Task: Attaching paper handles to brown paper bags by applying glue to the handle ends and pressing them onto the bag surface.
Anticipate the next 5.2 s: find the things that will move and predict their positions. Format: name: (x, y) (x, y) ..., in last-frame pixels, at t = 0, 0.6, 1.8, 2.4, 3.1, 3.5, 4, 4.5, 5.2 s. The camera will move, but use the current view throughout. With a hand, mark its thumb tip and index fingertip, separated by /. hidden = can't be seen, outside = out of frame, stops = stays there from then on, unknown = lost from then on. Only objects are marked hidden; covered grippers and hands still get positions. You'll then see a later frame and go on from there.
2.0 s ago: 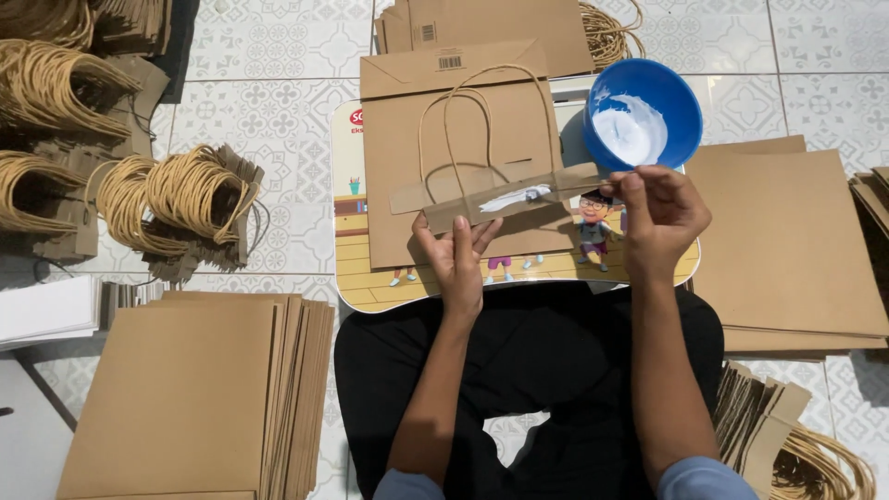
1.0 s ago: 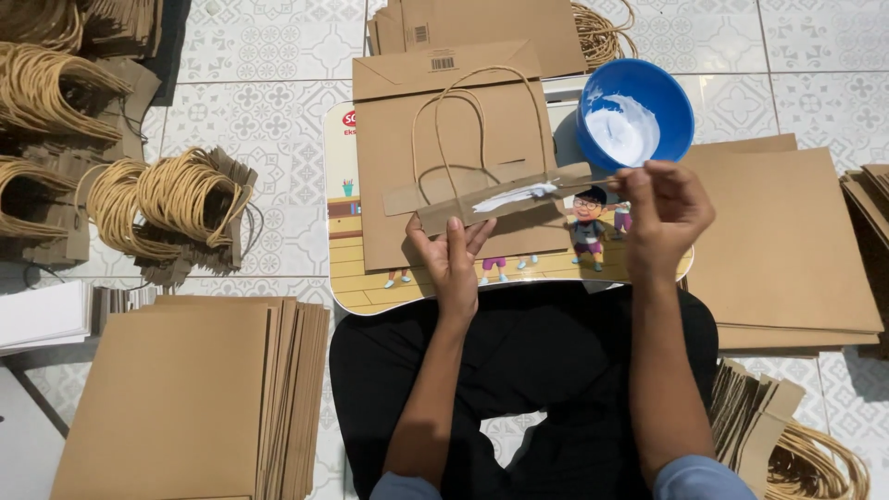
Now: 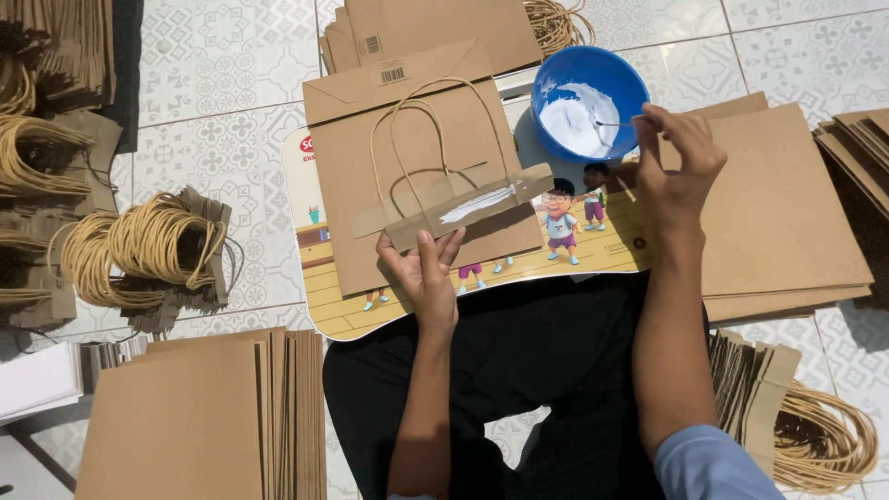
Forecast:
thin glue applicator stick: (645, 126) (649, 122) (650, 117) (492, 209) (485, 212) (485, 212) (502, 199) (504, 197) (536, 181)
left hand: (421, 239)/(394, 226) (427, 236)/(398, 220) (442, 234)/(396, 206) (442, 240)/(395, 208) (442, 239)/(394, 209) (443, 238)/(393, 207) (440, 237)/(392, 206) (444, 238)/(399, 209) (437, 239)/(390, 212)
right hand: (639, 116)/(641, 101) (644, 123)/(650, 100) (703, 113)/(710, 99) (525, 198)/(534, 184) (504, 200)/(513, 191) (505, 202)/(514, 192) (531, 183)/(539, 163) (540, 184)/(551, 166) (554, 173)/(562, 157)

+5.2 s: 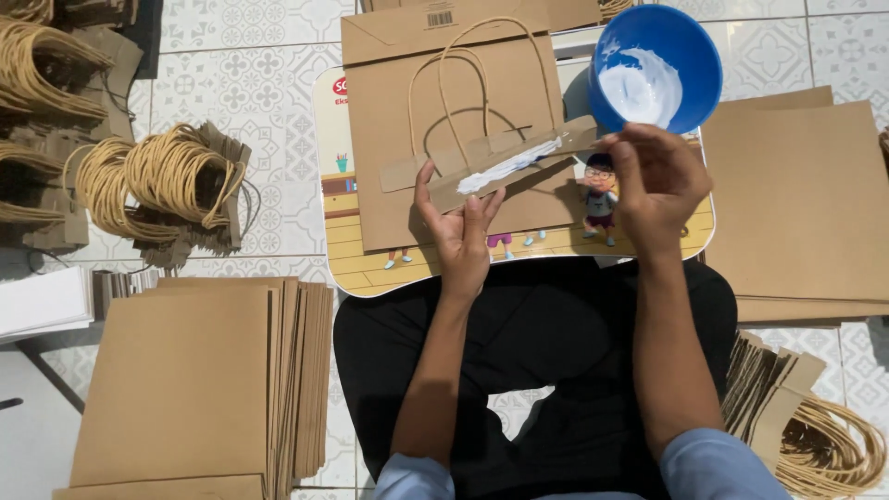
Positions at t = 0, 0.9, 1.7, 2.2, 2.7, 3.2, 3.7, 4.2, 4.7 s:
brown paper bag: (456, 118) (456, 118) (456, 118) (456, 118) (456, 118) (431, 102) (420, 107) (422, 113) (421, 116)
twisted paper handle with strip: (511, 165) (521, 163) (459, 270) (447, 271) (601, 285) (615, 273) (643, 303) (464, 229) (483, 201)
thin glue applicator stick: (597, 150) (726, 102) (654, 100) stops
left hand: (476, 200)/(431, 164) (478, 198)/(435, 163) (421, 238)/(391, 168) (416, 237)/(393, 159) (419, 200)/(388, 147) (420, 201)/(391, 169) (387, 184)/(378, 177) (397, 181)/(391, 188) (395, 185)/(391, 197)
right hand: (614, 145)/(628, 128) (772, 108)/(786, 103) (604, 197)/(591, 189) (587, 245)/(563, 237) (712, 322)/(701, 317) (709, 316)/(700, 317) (633, 396)/(617, 386) (496, 338)/(484, 337) (502, 302)/(489, 300)

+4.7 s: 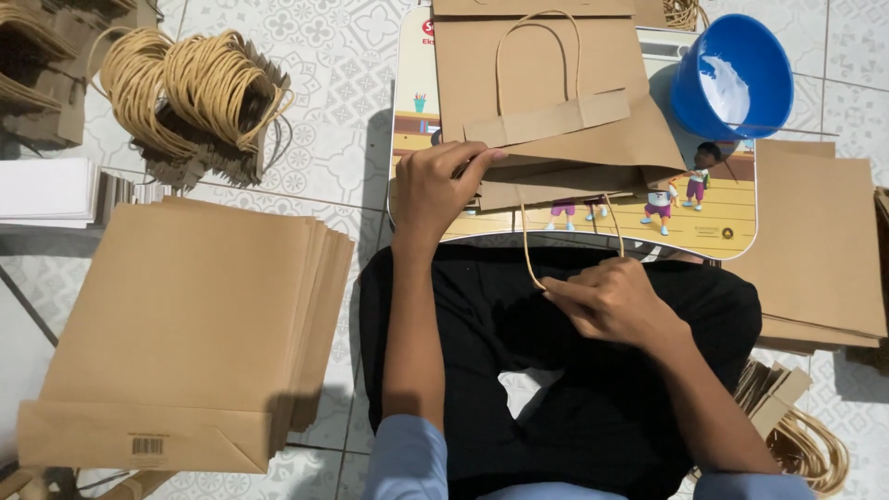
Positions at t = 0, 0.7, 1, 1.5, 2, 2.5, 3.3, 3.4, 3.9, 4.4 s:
brown paper bag: (546, 86) (558, 84) (560, 82) (565, 78) (569, 76) (569, 77) (573, 76) (573, 76) (575, 81) (562, 86)
twisted paper handle with strip: (561, 187) (562, 220) (561, 220) (564, 224) (565, 225) (567, 226) (566, 226) (566, 226) (567, 228) (568, 265)
left hand: (499, 153)/(487, 165) (507, 168)/(490, 179) (508, 169)/(492, 181) (507, 175)/(490, 183) (506, 175)/(491, 181) (507, 170)/(493, 180) (510, 170)/(495, 185) (509, 169)/(494, 187) (515, 183)/(499, 190) (505, 205)/(497, 194)
right hand: (562, 291)/(547, 287) (545, 285)/(535, 279) (543, 285)/(533, 280) (543, 285)/(532, 282) (544, 286)/(533, 282) (543, 289)/(534, 285) (543, 290)/(532, 285) (543, 291)/(532, 286) (543, 292)/(533, 285) (569, 225)/(567, 186)

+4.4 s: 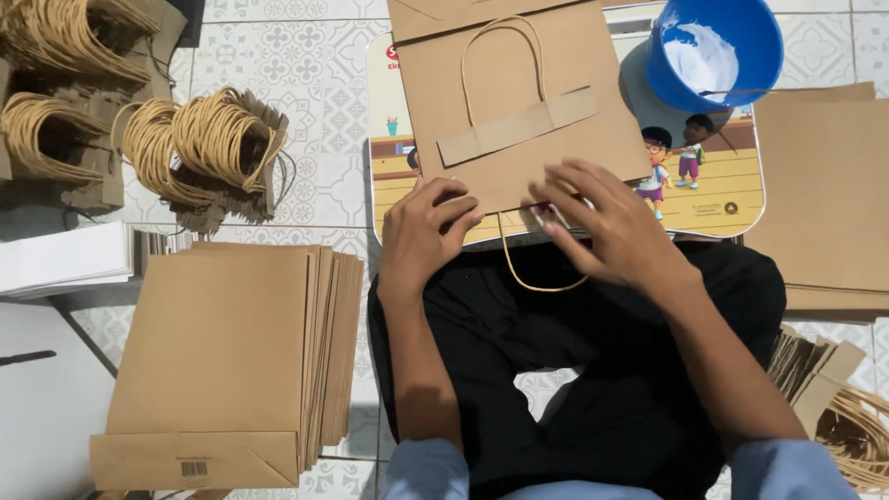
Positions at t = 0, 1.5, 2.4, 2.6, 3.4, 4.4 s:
left hand: (483, 215)/(475, 205) (484, 224)/(476, 173) (472, 203)/(478, 171) (474, 232)/(489, 176) (547, 199)/(554, 158) (482, 220)/(486, 176)
right hand: (545, 228)/(537, 190) (501, 233)/(487, 188) (566, 207)/(552, 167) (575, 203)/(564, 164) (563, 185)/(562, 143) (498, 215)/(487, 170)

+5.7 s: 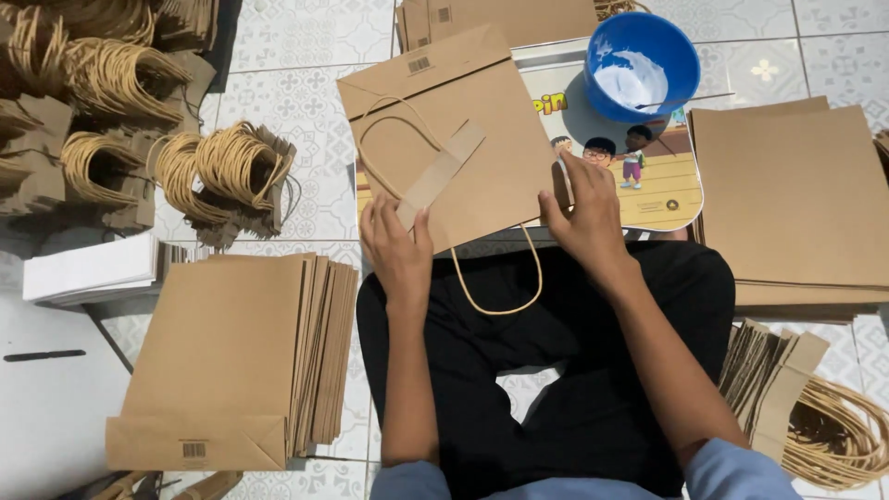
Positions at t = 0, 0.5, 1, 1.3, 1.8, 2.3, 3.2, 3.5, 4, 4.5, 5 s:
brown paper bag: (456, 142) (462, 127) (475, 109) (430, 158) (461, 132) (455, 124) (469, 125) stops
twisted paper handle with strip: (497, 285) (501, 298) (498, 284) (496, 272) (527, 276) (493, 286) (514, 275) stops
twisted paper handle with strip: (440, 172) (441, 153) (347, 189) (292, 210) (400, 204) (484, 166) (524, 178) stops
thin glue applicator stick: (685, 100) (685, 100) (685, 100) (685, 100) (685, 100) (685, 100) (679, 119) (663, 136) (682, 109) (671, 94) (664, 107)
blue plastic glue bowl: (640, 68) (640, 68) (640, 68) (640, 68) (640, 68) (640, 68) (640, 68) (650, 70) (653, 83) stops
left hand: (427, 211)/(399, 202) (436, 207)/(407, 197) (501, 197)/(503, 174) (338, 230)/(326, 223) (399, 226)/(394, 237) (461, 185)/(444, 188) (492, 188)/(478, 197) (498, 188)/(483, 198) (492, 193)/(477, 200) stops
right hand: (543, 195)/(561, 150) (555, 173)/(564, 137) (491, 228)/(454, 174) (474, 289)/(418, 246) (489, 217)/(489, 189) (493, 206)/(498, 183) (674, 120)/(677, 114) (639, 140)/(641, 136) (670, 112)/(675, 108) (656, 102)/(663, 86) (650, 113)/(655, 102)

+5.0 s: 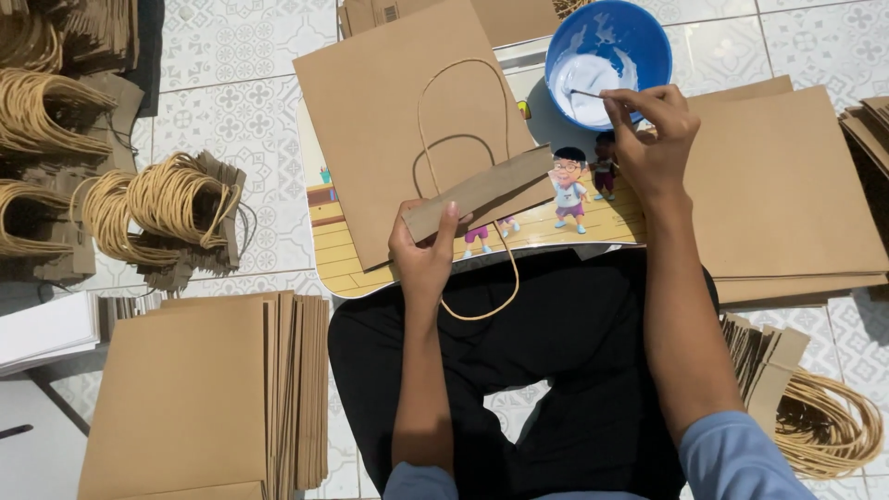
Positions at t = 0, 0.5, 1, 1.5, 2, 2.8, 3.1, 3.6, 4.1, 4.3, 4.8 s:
twisted paper handle with strip: (479, 190) (478, 194) (478, 194) (485, 190) (494, 184) (499, 184) (501, 185) (500, 184) stops
thin glue applicator stick: (614, 97) (610, 107) (619, 100) (641, 96) (655, 100) (508, 185) (511, 184) (516, 180) (525, 177) (526, 176) (534, 180)
left hand: (453, 209)/(441, 211) (453, 210)/(440, 212) (453, 211)/(440, 212) (448, 215)/(438, 199) (456, 213)/(447, 189) (445, 209)/(448, 182) (445, 211)/(449, 185) (443, 211)/(445, 185) stops
right hand: (604, 100)/(607, 89) (609, 105)/(612, 100) (631, 93)/(648, 85) (667, 91)/(685, 89) (692, 100)/(710, 97) (556, 163)/(570, 154) (560, 162)/(574, 154) (563, 160)/(577, 152) (570, 160)/(586, 154) (573, 159)/(590, 155) (576, 158)/(594, 152)

